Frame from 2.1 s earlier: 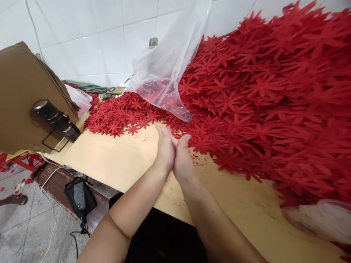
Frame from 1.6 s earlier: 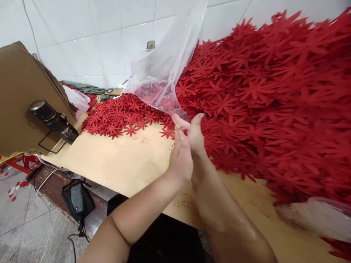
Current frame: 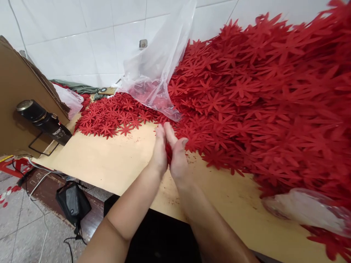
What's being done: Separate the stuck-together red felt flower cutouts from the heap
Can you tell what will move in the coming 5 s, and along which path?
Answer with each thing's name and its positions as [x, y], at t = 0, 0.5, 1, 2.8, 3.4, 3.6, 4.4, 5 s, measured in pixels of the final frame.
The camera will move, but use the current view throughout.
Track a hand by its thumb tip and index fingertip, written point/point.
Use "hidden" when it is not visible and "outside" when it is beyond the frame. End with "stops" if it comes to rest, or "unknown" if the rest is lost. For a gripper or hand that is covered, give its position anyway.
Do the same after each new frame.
stack of red felt flower cutouts: [168, 152] [158, 151] [166, 151] [177, 149] [182, 153] [181, 153] [191, 151] [193, 152]
left hand: [157, 129]/[166, 121] [146, 129]/[162, 122] [161, 137]/[170, 138] [180, 145]/[176, 144] [181, 152]/[181, 150] [181, 150]/[179, 150] [185, 150]/[179, 150] [179, 149]/[172, 149]
right hand: [182, 139]/[166, 122] [166, 150]/[158, 125] [176, 121]/[163, 123] [287, 198]/[290, 195] [181, 159]/[186, 144] [177, 157]/[180, 142] [194, 151]/[194, 151] [195, 149]/[198, 152]

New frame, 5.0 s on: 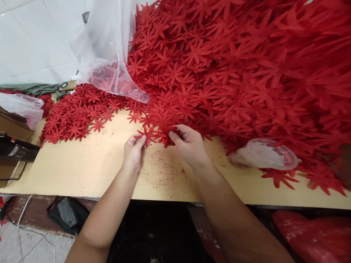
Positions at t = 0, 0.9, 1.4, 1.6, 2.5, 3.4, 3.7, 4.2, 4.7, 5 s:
stack of red felt flower cutouts: [163, 135] [168, 134] [161, 137] [162, 143] [176, 134] [167, 135] [167, 122] [164, 134] [182, 127] [175, 131]
left hand: [150, 136]/[145, 137] [158, 136]/[152, 142] [155, 133]/[150, 140] [159, 136]/[152, 142] [146, 125]/[145, 116] [170, 131]/[167, 130] [145, 124]/[142, 126] [160, 129]/[159, 136] [155, 131]/[157, 131] [153, 129]/[153, 131]
right hand: [164, 132]/[167, 133] [163, 131]/[165, 129] [162, 138]/[161, 126] [158, 143]/[156, 134] [176, 123]/[179, 137] [163, 133]/[160, 133] [169, 132]/[168, 124] [163, 132]/[160, 131] [178, 124]/[177, 127] [175, 125]/[174, 136]

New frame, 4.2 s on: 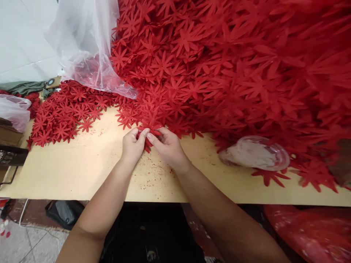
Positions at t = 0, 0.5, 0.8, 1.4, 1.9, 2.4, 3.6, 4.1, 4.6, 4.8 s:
stack of red felt flower cutouts: [150, 134] [169, 126] [161, 131] [159, 135] [154, 137] [156, 138] [162, 136] [157, 137] [159, 134] [154, 135]
left hand: [147, 128]/[147, 135] [143, 130]/[144, 130] [140, 129]/[140, 131] [141, 126]/[139, 128] [156, 135]/[155, 128] [156, 135]/[153, 135] [146, 132]/[143, 136] [154, 134]/[152, 129] [159, 135]/[153, 133] [151, 132]/[147, 137]
right hand: [147, 133]/[146, 130] [164, 124]/[164, 126] [160, 125]/[161, 135] [157, 127]/[160, 137] [154, 130]/[154, 133] [157, 127]/[157, 136] [162, 125]/[163, 128] [152, 130]/[152, 132] [155, 128]/[156, 130] [149, 132]/[151, 128]

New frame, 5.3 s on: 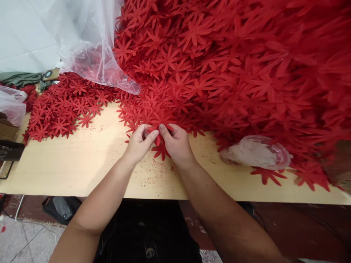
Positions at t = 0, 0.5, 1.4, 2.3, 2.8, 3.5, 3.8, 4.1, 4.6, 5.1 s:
stack of red felt flower cutouts: [161, 129] [154, 129] [163, 126] [162, 126] [159, 129] [159, 128] [155, 128] [161, 127] [153, 126] [158, 128]
left hand: [158, 130]/[153, 134] [148, 131]/[145, 129] [155, 131]/[149, 117] [145, 123]/[146, 127] [154, 131]/[152, 133] [150, 128]/[150, 122] [157, 129]/[154, 131] [138, 121]/[138, 124] [153, 126]/[147, 135] [158, 133]/[153, 137]
right hand: [157, 125]/[154, 131] [155, 127]/[156, 125] [156, 125]/[157, 126] [156, 130]/[155, 120] [159, 123]/[160, 129] [162, 123]/[163, 128] [154, 127]/[156, 140] [158, 125]/[160, 127] [152, 131]/[152, 122] [159, 125]/[163, 127]

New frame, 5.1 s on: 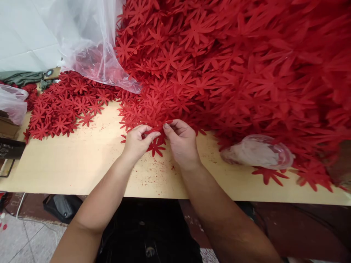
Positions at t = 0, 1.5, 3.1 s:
stack of red felt flower cutouts: [160, 127] [156, 124] [152, 130]
left hand: [160, 132]/[154, 136] [155, 128]/[154, 132] [143, 127]/[140, 128]
right hand: [161, 124]/[164, 126] [156, 126]/[158, 134] [151, 142]/[159, 124]

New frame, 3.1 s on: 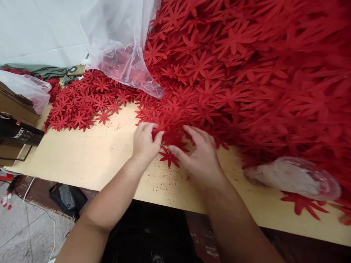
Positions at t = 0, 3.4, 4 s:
small bunch of red felt flowers: hidden [143, 118] [136, 134]
right hand: [169, 147]/[180, 129] [128, 108]/[124, 106] [130, 130]/[131, 124]

